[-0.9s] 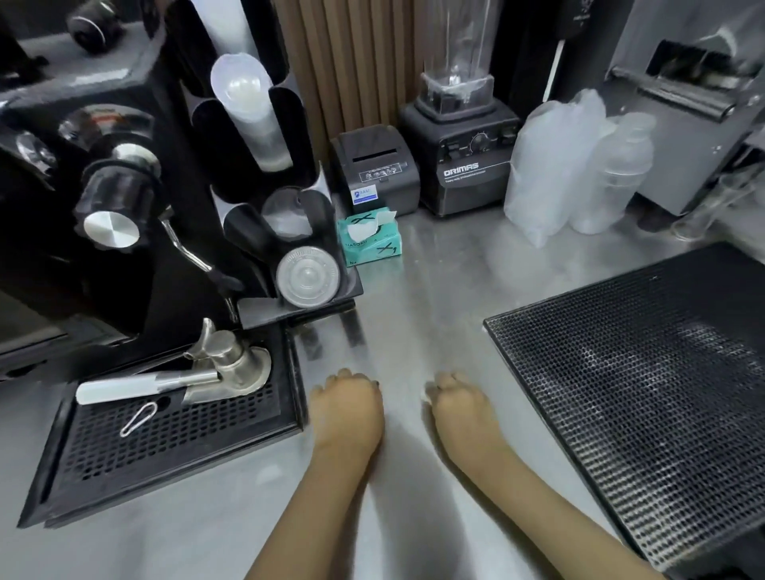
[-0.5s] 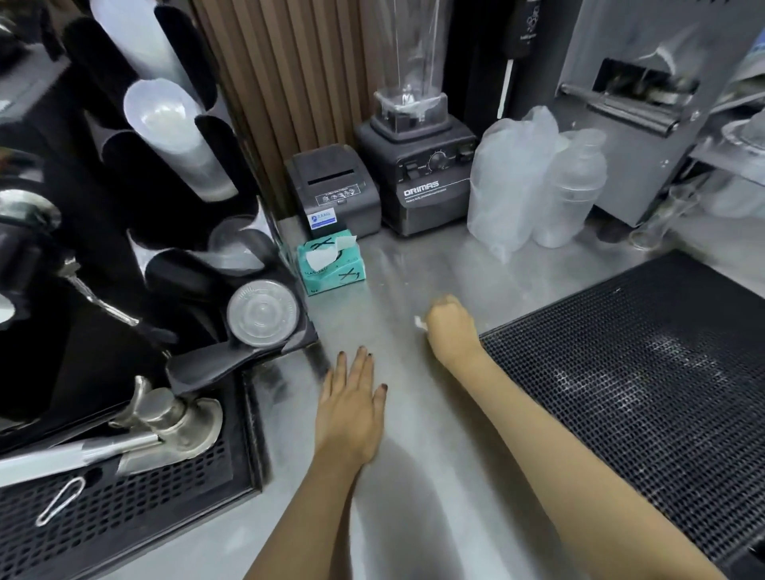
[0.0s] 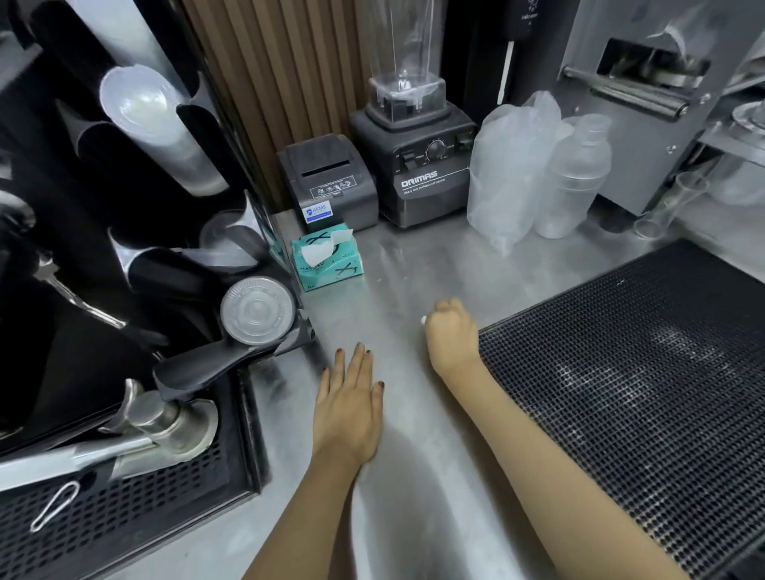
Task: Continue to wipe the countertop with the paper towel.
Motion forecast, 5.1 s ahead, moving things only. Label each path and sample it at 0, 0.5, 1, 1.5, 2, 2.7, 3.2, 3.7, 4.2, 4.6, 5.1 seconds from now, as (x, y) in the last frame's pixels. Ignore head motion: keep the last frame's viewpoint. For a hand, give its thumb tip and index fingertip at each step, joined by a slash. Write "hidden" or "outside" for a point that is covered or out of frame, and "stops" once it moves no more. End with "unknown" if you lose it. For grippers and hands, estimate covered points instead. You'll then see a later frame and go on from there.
crumpled white paper towel: (424, 321) (435, 352) (447, 389) (386, 281) (368, 296) (485, 278) (489, 293) (461, 276) (420, 407) (417, 346) (444, 456)
left hand: (374, 377)/(366, 342) (374, 375)/(366, 342) (375, 376)/(365, 339) (373, 382)/(367, 340) (374, 381)/(368, 340) (372, 381)/(366, 341) (375, 381)/(369, 341) (372, 376)/(366, 340) (372, 376)/(365, 341) (373, 377)/(365, 345) (391, 415)/(383, 418)
right hand: (438, 332)/(442, 331) (446, 353)/(447, 339) (461, 391)/(460, 409) (395, 271)/(398, 268) (382, 297)/(377, 295) (501, 277)/(499, 276) (508, 292)/(504, 290) (470, 275)/(472, 271) (441, 446)/(440, 430) (429, 343)/(424, 340) (456, 477)/(445, 467)

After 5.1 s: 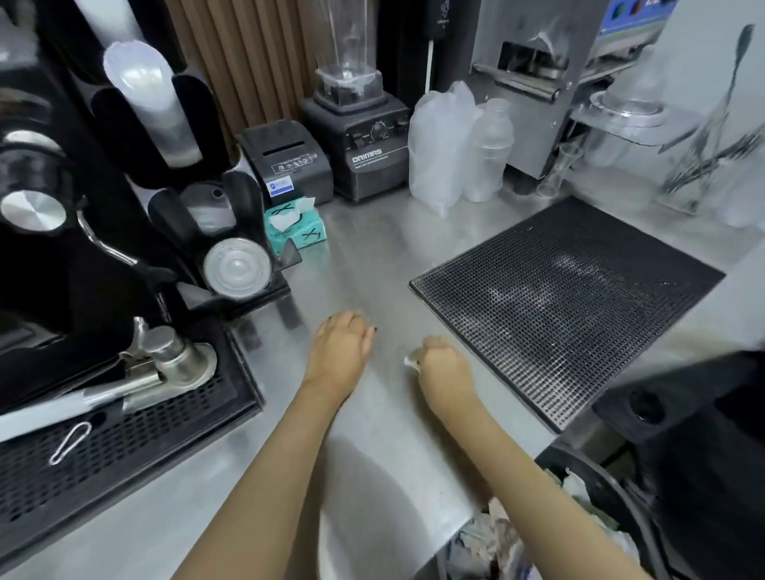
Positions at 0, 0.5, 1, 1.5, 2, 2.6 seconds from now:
crumpled white paper towel: (411, 361) (435, 460) (416, 514) (440, 495) (479, 465) (563, 528)
left hand: (367, 333)/(360, 342) (353, 453)/(345, 409) (359, 466)/(345, 411) (354, 477)/(343, 414) (355, 458)/(350, 425) (463, 495)/(444, 427)
right hand: (421, 375)/(413, 369) (461, 494)/(448, 493) (447, 556)/(432, 564) (451, 552)/(446, 536) (502, 476)/(491, 474) (588, 541)/(567, 523)

